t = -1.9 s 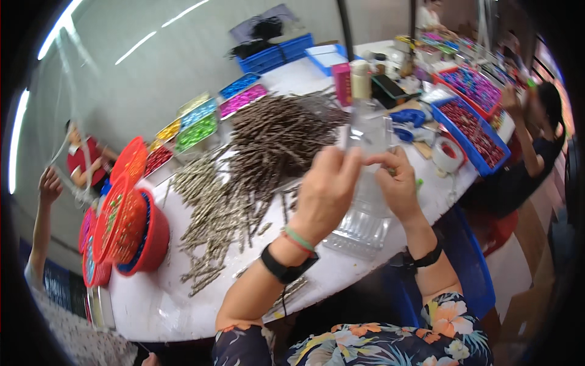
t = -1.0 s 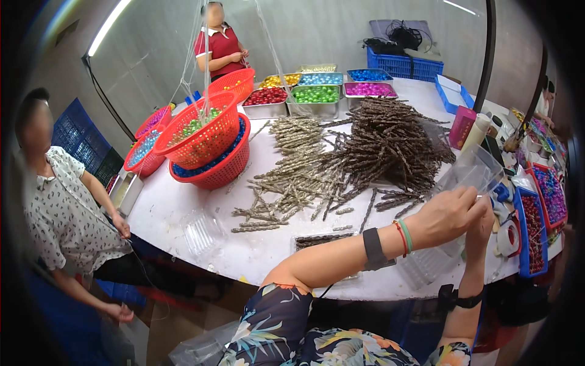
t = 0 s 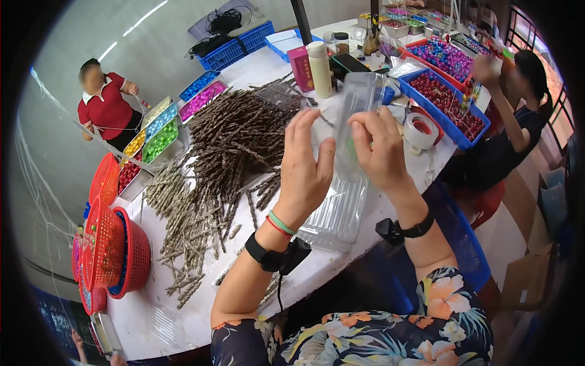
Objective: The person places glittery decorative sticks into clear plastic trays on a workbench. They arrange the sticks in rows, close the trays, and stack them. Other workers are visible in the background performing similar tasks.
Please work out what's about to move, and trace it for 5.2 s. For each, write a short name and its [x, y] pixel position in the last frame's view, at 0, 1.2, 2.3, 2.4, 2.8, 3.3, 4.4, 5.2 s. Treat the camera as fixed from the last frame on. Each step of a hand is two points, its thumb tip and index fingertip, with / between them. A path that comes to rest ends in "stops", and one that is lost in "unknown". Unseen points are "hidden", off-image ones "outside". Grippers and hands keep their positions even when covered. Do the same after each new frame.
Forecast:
clear plastic lid: [358, 119] [403, 149] [389, 133] [374, 122] [352, 125] [348, 127] [354, 117] [343, 119]
clear plastic lid: [356, 119] [404, 149] [387, 133] [371, 122] [348, 126] [345, 128] [351, 118] [338, 120]
left hand: [330, 139]/[315, 111] [296, 217]/[298, 184] [390, 190]/[376, 134] [384, 184]/[365, 127] [354, 178]/[339, 128] [338, 170]/[330, 124] [345, 163]/[337, 124] [342, 166]/[326, 125]
right hand: [355, 125]/[354, 123] [412, 172]/[407, 162] [394, 165]/[423, 126] [381, 153]/[407, 110] [362, 152]/[350, 166] [345, 149]/[342, 159] [361, 134]/[350, 150] [334, 137]/[340, 149]

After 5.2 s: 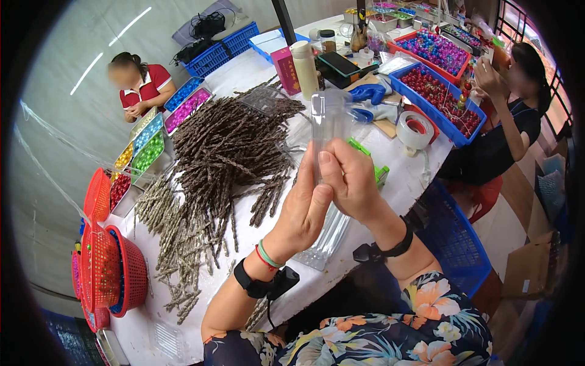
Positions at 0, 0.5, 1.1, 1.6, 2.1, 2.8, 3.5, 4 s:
clear plastic lid: [329, 131] [341, 128] [322, 130] [320, 131] [303, 128] [329, 127] [300, 158] [263, 262]
clear plastic lid: [324, 131] [281, 127] [293, 146] stops
left hand: [329, 185]/[311, 138] [268, 131]/[251, 126] [327, 168]/[314, 127] [286, 151]/[306, 139] [270, 155]/[287, 140] [276, 154]/[297, 141] [261, 175]/[277, 167] [230, 264]/[236, 243]
right hand: [320, 153]/[327, 164] [350, 139]/[356, 155] [319, 152]/[323, 160] [305, 168]/[319, 172] [289, 184]/[296, 180] [298, 182]/[311, 187] [343, 216]/[339, 227] [338, 227]/[305, 190]

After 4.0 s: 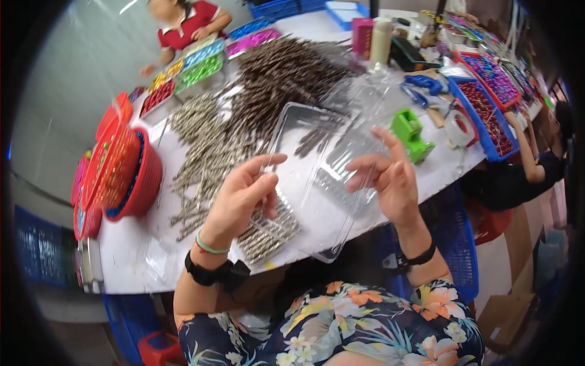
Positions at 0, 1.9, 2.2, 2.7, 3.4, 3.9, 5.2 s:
clear plastic lid: [311, 181] [276, 215] [272, 215] [349, 247] [412, 237] [421, 224] [419, 214]
clear tray filled with glittery sticks: [265, 229] [277, 218] [273, 217] [348, 249] [410, 239] [420, 225] [417, 215]
left hand: [275, 174]/[283, 160] [274, 228]/[252, 203] [265, 226]/[243, 202] [336, 211]/[348, 199] [402, 210]/[400, 197] [408, 197]/[406, 186] [404, 187]/[409, 183]
right hand: [404, 160]/[370, 129] [294, 191]/[294, 182] [286, 191]/[286, 181] [359, 200]/[348, 186] [419, 135]/[418, 140] [434, 143]/[428, 141] [418, 246]/[414, 241]

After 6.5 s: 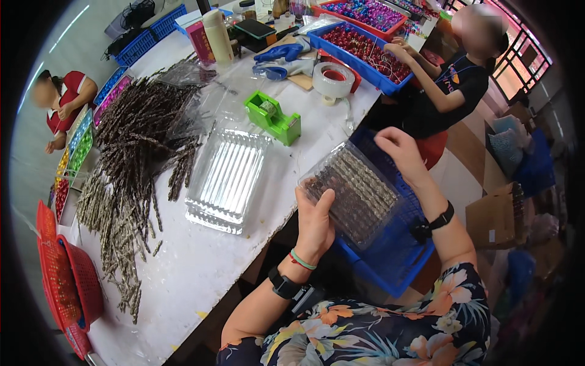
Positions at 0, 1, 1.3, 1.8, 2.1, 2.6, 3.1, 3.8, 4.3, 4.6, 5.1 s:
clear plastic lid: [353, 194] [352, 189] [362, 230] [345, 213] [329, 200] [361, 224] [324, 219] hidden hidden hidden hidden
clear tray filled with glittery sticks: [353, 196] [352, 191] [361, 231] [344, 214] [328, 201] [360, 226] [324, 221] hidden hidden hidden hidden
left hand: [333, 191]/[319, 175] [348, 208]/[344, 188] [372, 253]/[382, 243] [321, 236]/[309, 218] [320, 208]/[290, 179] [245, 245]/[224, 218] [253, 247]/[211, 224] [267, 253]/[229, 224] [270, 235]/[237, 210] [249, 252]/[224, 231] [242, 245]/[220, 224]
right hand: [377, 140]/[374, 140] [338, 166]/[342, 164] [364, 203]/[359, 187] [425, 175]/[404, 153] [356, 221]/[336, 214] [366, 223]/[363, 222] [332, 214]/[329, 216] [338, 195]/[330, 193] [338, 196]/[334, 195] [291, 201]/[291, 196] [226, 212]/[232, 200]

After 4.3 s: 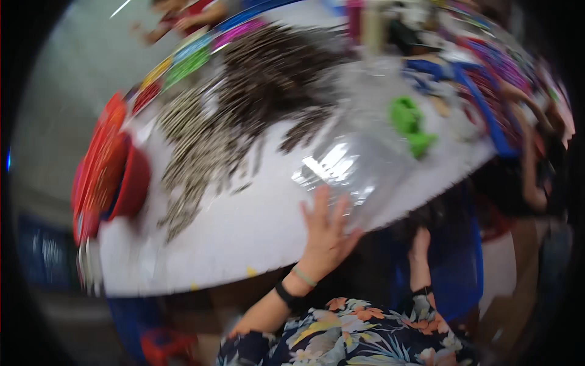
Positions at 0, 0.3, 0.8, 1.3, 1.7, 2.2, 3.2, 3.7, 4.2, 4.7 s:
empty ribbed clear plastic tray: [352, 172] [352, 172] [346, 157] [335, 160] [336, 161] [332, 167] [322, 158] [310, 156] [326, 167] [386, 125]
empty ribbed clear plastic tray: hidden hidden [342, 158] [330, 159] [331, 161] [326, 166] [329, 156] [317, 153] [331, 164] [389, 125]
left hand: [354, 230]/[343, 195] [325, 237]/[315, 208] [322, 227]/[313, 200] [298, 185]/[303, 188] [314, 197]/[309, 187] [297, 198]/[303, 207] [328, 217]/[336, 217] [335, 218]/[337, 213] [308, 214]/[319, 217] [313, 197]/[316, 204]
right hand: [414, 220]/[410, 218] [389, 208]/[392, 203] [326, 192]/[338, 183] [314, 204]/[331, 195] [315, 206]/[334, 198] [309, 215]/[325, 202] [329, 224]/[342, 183] [342, 217]/[343, 184] [380, 182]/[401, 135] [395, 181]/[419, 151]

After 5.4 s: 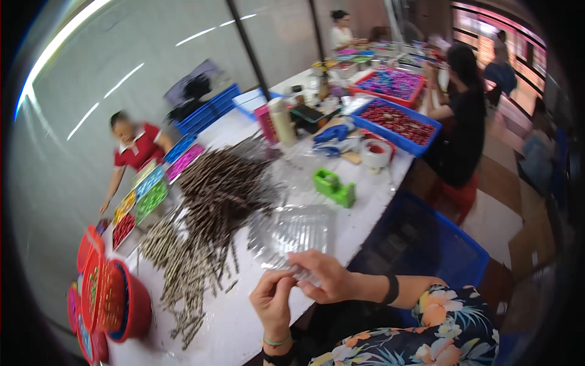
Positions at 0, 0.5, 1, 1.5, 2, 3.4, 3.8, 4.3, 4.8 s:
empty ribbed clear plastic tray: [285, 240] [293, 239] [287, 238] [274, 250] [278, 252] [274, 253] [270, 258] [285, 270] [242, 319]
empty ribbed clear plastic tray: [287, 241] [295, 240] [289, 240] [276, 250] [279, 252] [276, 253] [272, 258] [327, 185] [294, 236]
left hand: [288, 277]/[291, 273] [286, 279]/[290, 279] [283, 282]/[293, 281] [300, 288]/[305, 283] [302, 285]/[306, 280] [279, 278]/[283, 274] [280, 280]/[285, 283] [254, 311]/[256, 310] [209, 349]/[214, 343]
right hand: [298, 281]/[291, 253] [301, 285]/[291, 259] [302, 287]/[294, 260] [312, 286]/[297, 263] [314, 283]/[299, 257] [289, 293]/[287, 258] [286, 292]/[291, 258] [339, 224]/[350, 193] [308, 258]/[295, 244]

